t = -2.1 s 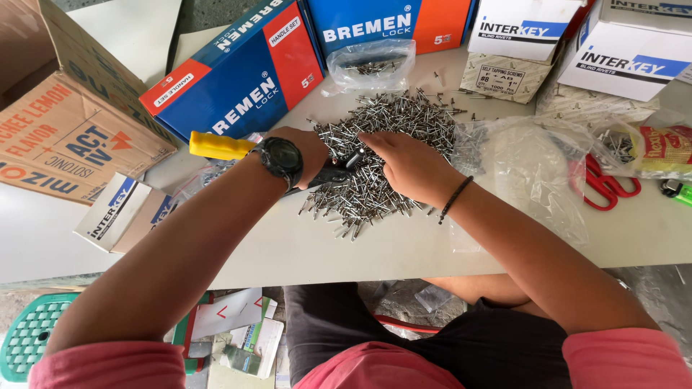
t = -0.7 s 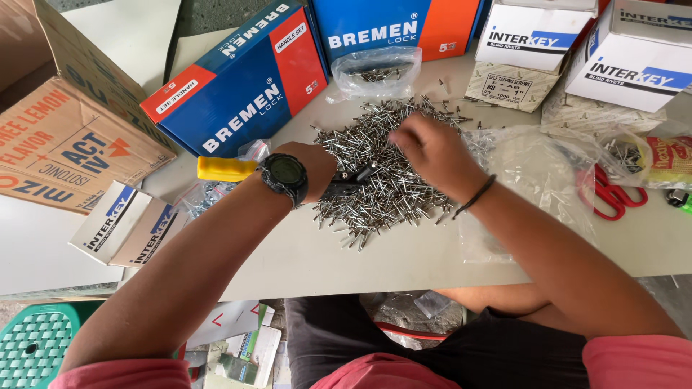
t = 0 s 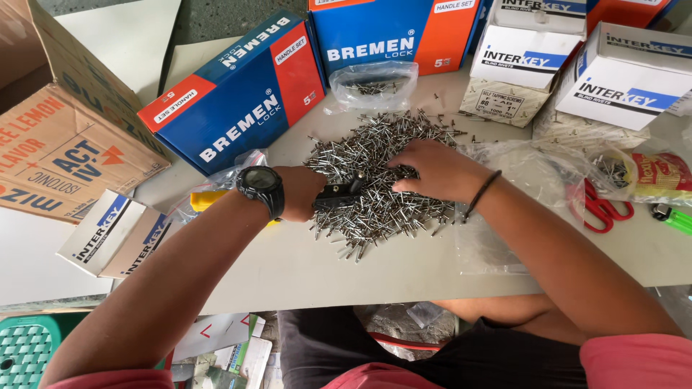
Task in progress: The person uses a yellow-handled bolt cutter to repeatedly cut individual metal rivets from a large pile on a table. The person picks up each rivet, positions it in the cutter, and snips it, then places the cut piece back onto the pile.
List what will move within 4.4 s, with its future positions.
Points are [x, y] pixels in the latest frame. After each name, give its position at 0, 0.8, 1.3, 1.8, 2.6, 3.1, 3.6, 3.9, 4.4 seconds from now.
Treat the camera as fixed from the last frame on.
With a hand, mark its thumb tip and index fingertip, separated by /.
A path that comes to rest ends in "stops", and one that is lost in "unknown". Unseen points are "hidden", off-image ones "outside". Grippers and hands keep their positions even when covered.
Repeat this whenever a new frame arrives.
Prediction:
metal rivet: hidden [397, 167] [376, 163] [366, 173] [374, 178] [363, 178] [367, 174] [373, 160] hidden
left hand: [307, 205]/[313, 192] [317, 208]/[311, 203] [313, 213]/[312, 201] [311, 212]/[310, 201] [310, 192]/[306, 201] [309, 211]/[304, 208] [310, 190]/[303, 205] [307, 200]/[300, 212] [311, 210]/[304, 207]
right hand: [391, 176]/[393, 161] [396, 170]/[391, 167] [382, 159]/[381, 158] [372, 166]/[372, 165] [384, 172]/[376, 172] [370, 176]/[362, 167] [373, 171]/[367, 171] [380, 149]/[377, 149] [397, 107]/[393, 97]

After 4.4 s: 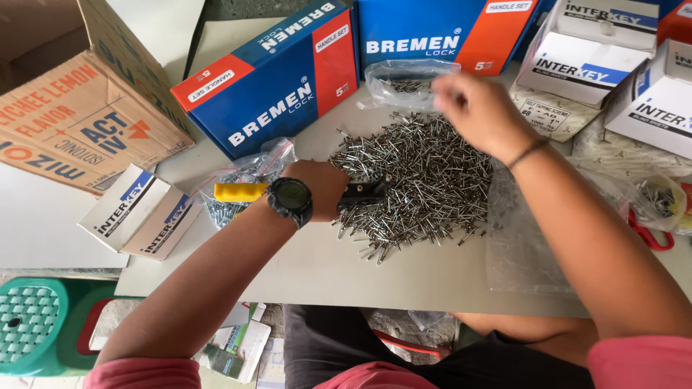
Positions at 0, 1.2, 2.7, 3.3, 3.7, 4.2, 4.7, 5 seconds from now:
metal rivet: hidden [416, 133] [389, 163] [393, 164] [403, 169] [393, 171] [389, 170] [445, 121]
left hand: [333, 206]/[325, 201] [329, 197]/[325, 182] [329, 201]/[325, 186] [329, 195]/[320, 190] [334, 188]/[327, 182] [335, 203]/[323, 188] [332, 192]/[321, 191] [326, 193]/[320, 194]
right hand: [436, 108]/[432, 96] [419, 148]/[420, 136] [398, 159]/[399, 153] [415, 171]/[401, 163] [436, 163]/[413, 163] [401, 178]/[396, 168] [398, 172]/[393, 169] [463, 116]/[460, 113]

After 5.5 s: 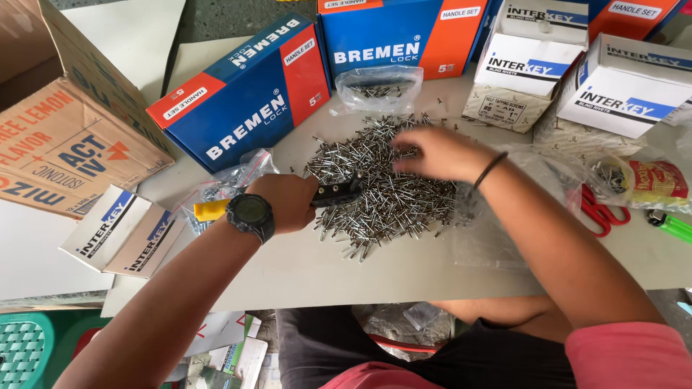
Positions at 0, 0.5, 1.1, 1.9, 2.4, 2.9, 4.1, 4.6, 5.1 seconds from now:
metal rivet: hidden [391, 162] [363, 164] [373, 172] [371, 174] [467, 63] hidden hidden hidden
metal rivet: hidden hidden hidden hidden hidden hidden [400, 146] [393, 139] [377, 169]
left hand: [314, 211]/[303, 200] [315, 209]/[302, 200] [315, 210]/[304, 200] [312, 194]/[307, 191] [310, 202]/[303, 199] [312, 210]/[303, 202] [315, 202]/[304, 198] stops
right hand: [395, 160]/[396, 144] [396, 161]/[391, 157] [370, 163]/[366, 152] [405, 178]/[373, 165] [379, 167]/[371, 167] [486, 73]/[484, 62] [409, 159]/[399, 144] [396, 152]/[392, 140] [389, 164]/[378, 160]

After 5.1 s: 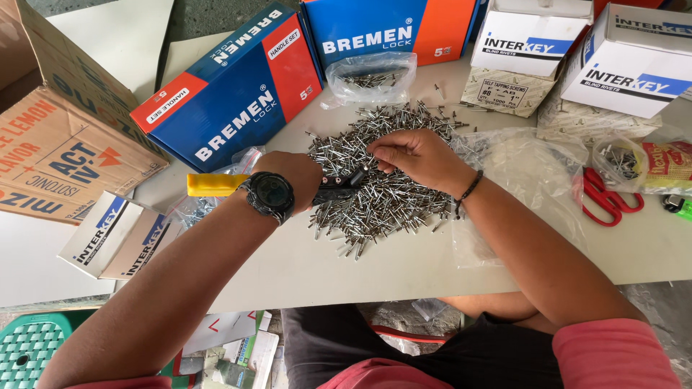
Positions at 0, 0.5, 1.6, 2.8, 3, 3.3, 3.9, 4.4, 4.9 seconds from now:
yellow-handled cutter tool: [328, 187] [318, 189] [317, 192] [319, 187] [320, 191] [327, 188] [320, 189] [301, 189] [310, 186]
metal rivet: [370, 161] [371, 149] [351, 162] [352, 167] [352, 170] [369, 156] hidden hidden hidden
metal rivet: hidden hidden hidden hidden hidden hidden hidden [390, 149] [366, 154]
left hand: [309, 198]/[300, 195] [309, 209]/[297, 200] [305, 211]/[297, 200] [301, 206]/[299, 194] [303, 208]/[295, 202] [307, 193]/[300, 190] [299, 188]/[309, 183] [278, 200]/[287, 187] [287, 205]/[323, 185]
right hand: [382, 155]/[371, 152] [384, 150]/[372, 145] [377, 162]/[347, 151] [357, 167]/[348, 165] [358, 167]/[349, 166] [378, 146]/[371, 142] [386, 162]/[383, 146] [391, 147]/[388, 145] [375, 154]/[367, 149]

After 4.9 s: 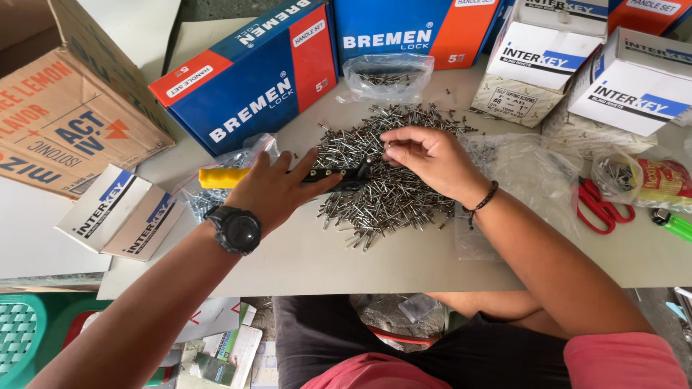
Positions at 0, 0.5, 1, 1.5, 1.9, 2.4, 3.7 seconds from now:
yellow-handled cutter tool: [322, 177] [324, 177] [323, 180] [328, 185] [337, 180] [333, 181] [325, 174]
metal rivet: [384, 149] [378, 151] [371, 159] [377, 159] [381, 158] [462, 50] hidden
left hand: [297, 194]/[335, 177] [298, 187]/[340, 177] [298, 190]/[340, 177] [300, 184]/[346, 166] [302, 184]/[326, 152] [289, 186]/[325, 163] [307, 187]/[343, 170]
right hand: [393, 149]/[385, 144] [388, 150]/[379, 146] [385, 156]/[375, 153] [391, 156]/[381, 151] [390, 154]/[383, 152] [478, 58]/[475, 52] [395, 143]/[388, 142]

